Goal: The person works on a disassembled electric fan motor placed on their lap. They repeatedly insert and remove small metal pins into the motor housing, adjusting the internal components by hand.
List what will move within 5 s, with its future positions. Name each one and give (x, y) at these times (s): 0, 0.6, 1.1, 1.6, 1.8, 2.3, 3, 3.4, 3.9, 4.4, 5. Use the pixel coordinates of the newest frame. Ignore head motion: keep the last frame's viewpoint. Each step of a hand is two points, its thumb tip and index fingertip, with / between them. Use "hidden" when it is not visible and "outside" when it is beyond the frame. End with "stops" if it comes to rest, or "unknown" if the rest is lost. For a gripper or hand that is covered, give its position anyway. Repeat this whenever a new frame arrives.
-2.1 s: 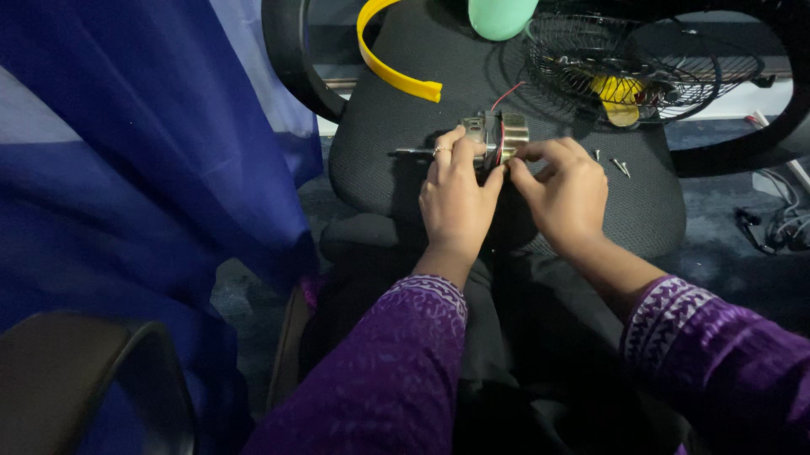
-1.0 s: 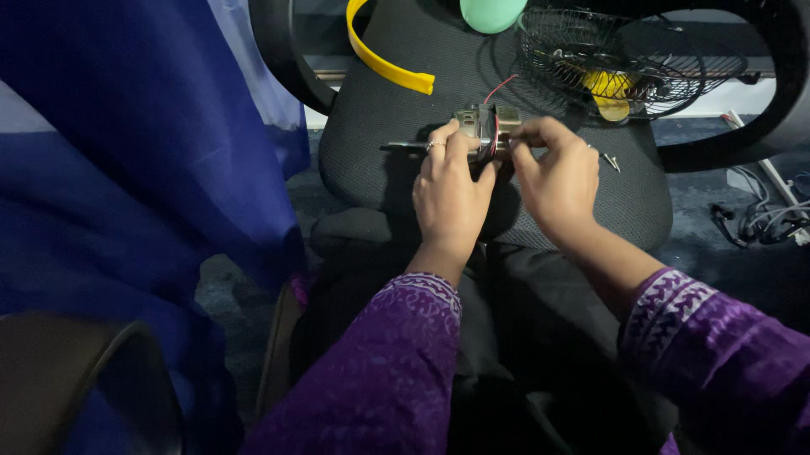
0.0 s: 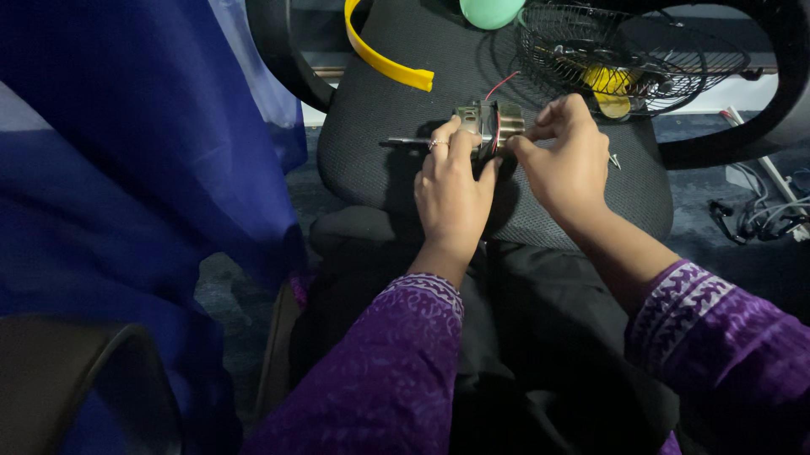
left hand: (495, 164)/(475, 142) (496, 166)/(477, 143) (497, 166)/(475, 142) (496, 167)/(475, 145) (498, 167)/(478, 144) (500, 166)/(478, 144) (516, 138)/(493, 110) (510, 131)/(491, 105) (513, 135)/(492, 108) stops
right hand: (515, 141)/(547, 123) (516, 137)/(547, 129) (516, 147)/(531, 141) (513, 146)/(532, 137) (515, 137)/(541, 133) (518, 145)/(529, 136) (524, 123)/(533, 114) (523, 117)/(525, 109) (526, 115)/(538, 113) (533, 105)/(537, 114) (526, 118)/(541, 113)

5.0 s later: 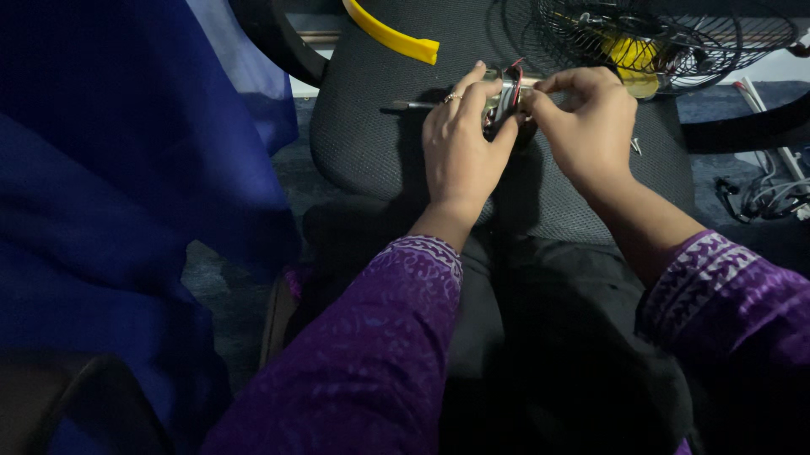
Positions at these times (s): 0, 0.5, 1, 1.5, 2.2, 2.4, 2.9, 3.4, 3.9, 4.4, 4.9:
right hand: (533, 97)/(549, 92) (545, 89)/(556, 91) (538, 83)/(544, 86) (532, 88)/(532, 96) (532, 103)/(537, 99) (541, 93)/(553, 100) (539, 92)/(544, 92) (536, 84)/(531, 98) (542, 90)/(551, 97) (538, 95)/(540, 97) (552, 94)/(544, 100)

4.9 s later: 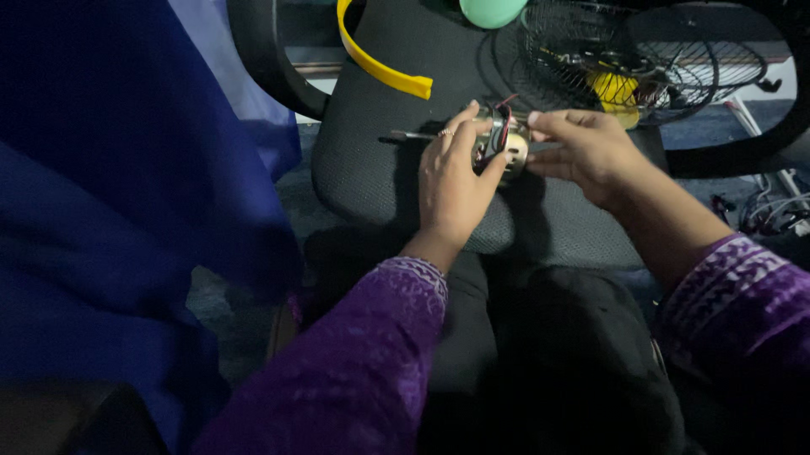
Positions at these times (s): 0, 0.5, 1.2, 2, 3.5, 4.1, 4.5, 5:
small silver fastener: hidden hidden (584, 176) (577, 169) hidden hidden (517, 141) (516, 145)
right hand: (541, 121)/(535, 125) (520, 130)/(531, 120) (602, 176)/(607, 168) (576, 169)/(596, 175) (527, 110)/(532, 119) (523, 133)/(530, 120) (523, 137)/(530, 138) (524, 149)/(527, 151)

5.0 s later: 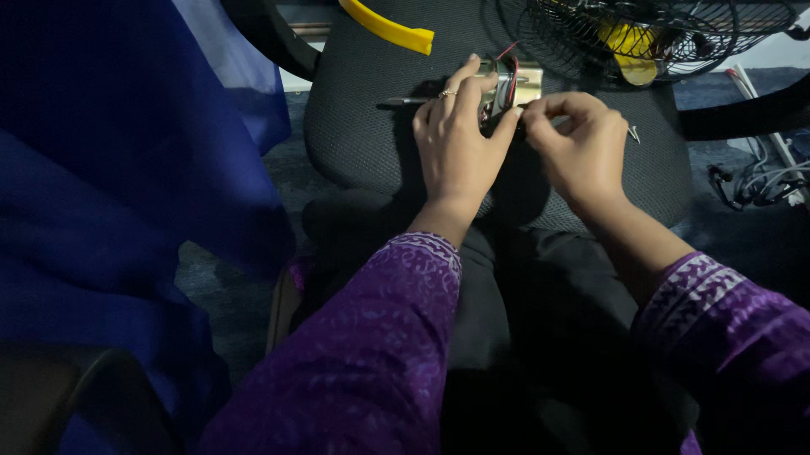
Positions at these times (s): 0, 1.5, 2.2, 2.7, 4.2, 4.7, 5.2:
small silver fastener: (524, 107) hidden hidden (533, 83) (524, 89) stops
left hand: (514, 112)/(490, 82) (512, 116)/(487, 80) (509, 94)/(489, 84) (522, 94)/(484, 75) (516, 106)/(491, 91) (512, 113)/(490, 98) (513, 114)/(489, 99)
right hand: (533, 111)/(536, 113) (528, 79)/(559, 55) (528, 79)/(551, 65) (532, 87)/(566, 59) (529, 86)/(532, 91) (529, 82)/(524, 93) (524, 96)/(526, 96)

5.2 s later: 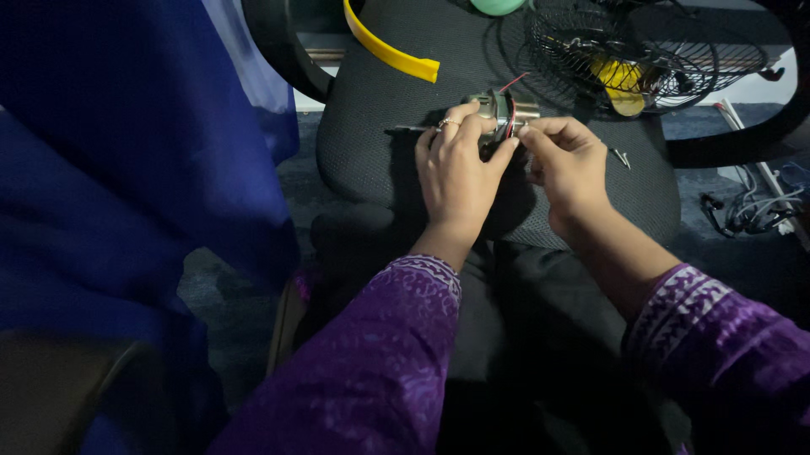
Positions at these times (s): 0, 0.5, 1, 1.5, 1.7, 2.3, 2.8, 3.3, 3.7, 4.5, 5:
small silver fastener: hidden hidden hidden hidden hidden hidden hidden hidden (593, 159) (606, 146) (518, 140)
left hand: (511, 142)/(489, 127) (512, 146)/(490, 131) (511, 149)/(488, 134) (508, 150)/(487, 133) (509, 151)/(487, 136) (507, 150)/(485, 134) (504, 150)/(484, 132) (507, 152)/(487, 133) (506, 151)/(485, 134) (508, 154)/(486, 137) (502, 157)/(481, 135)
right hand: (522, 125)/(524, 126) (537, 113)/(549, 112) (531, 137)/(541, 131) (527, 137)/(535, 134) (526, 139)/(535, 135) (533, 128)/(538, 124) (522, 139)/(528, 130) (546, 134)/(556, 136) (601, 168)/(608, 167) (609, 141)/(609, 140) (524, 138)/(536, 130)

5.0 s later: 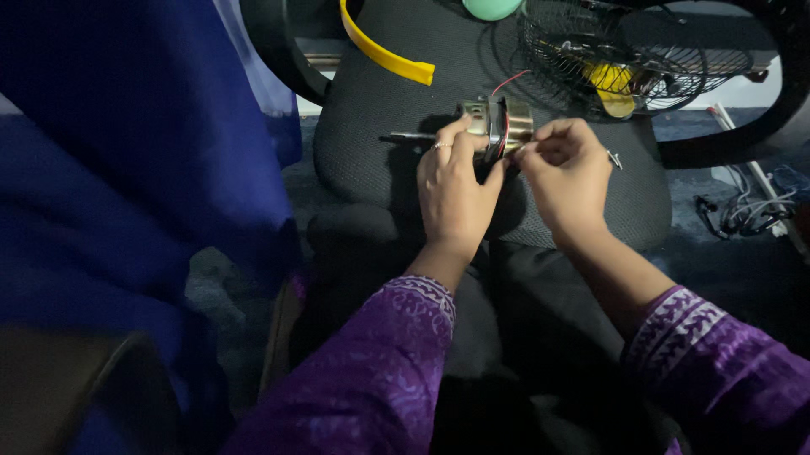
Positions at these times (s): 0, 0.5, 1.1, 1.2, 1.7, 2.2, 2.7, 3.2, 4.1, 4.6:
metal fan motor with shaft and red wire: (492, 131) (491, 130) (496, 130) (498, 133) (502, 145) stops
left hand: (502, 165)/(481, 143) (503, 165)/(482, 142) (506, 169)/(483, 142) (508, 168)/(483, 139) (514, 166)/(491, 157) stops
right hand: (524, 146)/(537, 138) (513, 147)/(528, 139) (527, 143)/(540, 135) (527, 144)/(541, 139) (533, 157)/(545, 153) (529, 161)/(543, 159) (535, 158)/(543, 150) (530, 150)/(562, 149) (534, 161)/(545, 156) (534, 167)/(543, 159)

